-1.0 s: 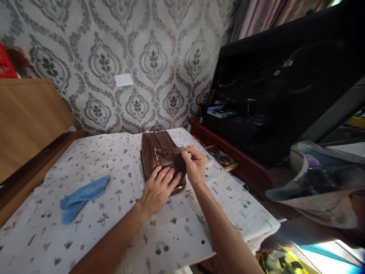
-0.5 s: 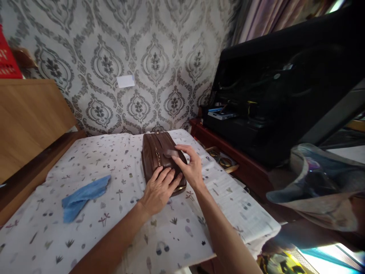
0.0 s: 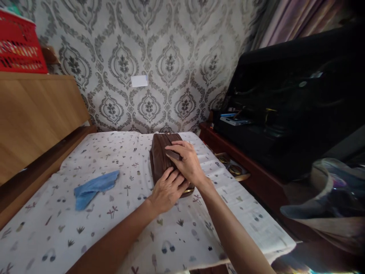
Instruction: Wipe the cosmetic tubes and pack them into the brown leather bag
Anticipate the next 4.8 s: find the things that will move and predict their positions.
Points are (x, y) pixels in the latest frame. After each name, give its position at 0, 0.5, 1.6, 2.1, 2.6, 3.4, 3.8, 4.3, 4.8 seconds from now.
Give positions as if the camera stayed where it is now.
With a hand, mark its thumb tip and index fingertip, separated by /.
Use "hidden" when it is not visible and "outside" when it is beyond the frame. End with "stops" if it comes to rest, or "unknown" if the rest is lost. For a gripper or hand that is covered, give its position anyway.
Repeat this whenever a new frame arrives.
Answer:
brown leather bag: (170, 161) (170, 160) (176, 160) (177, 162) (178, 162) (181, 159) (179, 162) stops
left hand: (184, 185)/(189, 180) (185, 186)/(188, 181) (181, 184)/(185, 184) (172, 161)/(172, 156) (172, 166)/(178, 163) (201, 170)/(199, 173) (176, 164)/(177, 155) (174, 170)/(176, 171) (179, 182)/(176, 187)
right hand: (168, 153)/(164, 150) (171, 147)/(173, 154) (183, 178)/(193, 153) (181, 176)/(194, 154) (182, 176)/(193, 154) (184, 178)/(192, 154) (180, 184)/(193, 153) stops

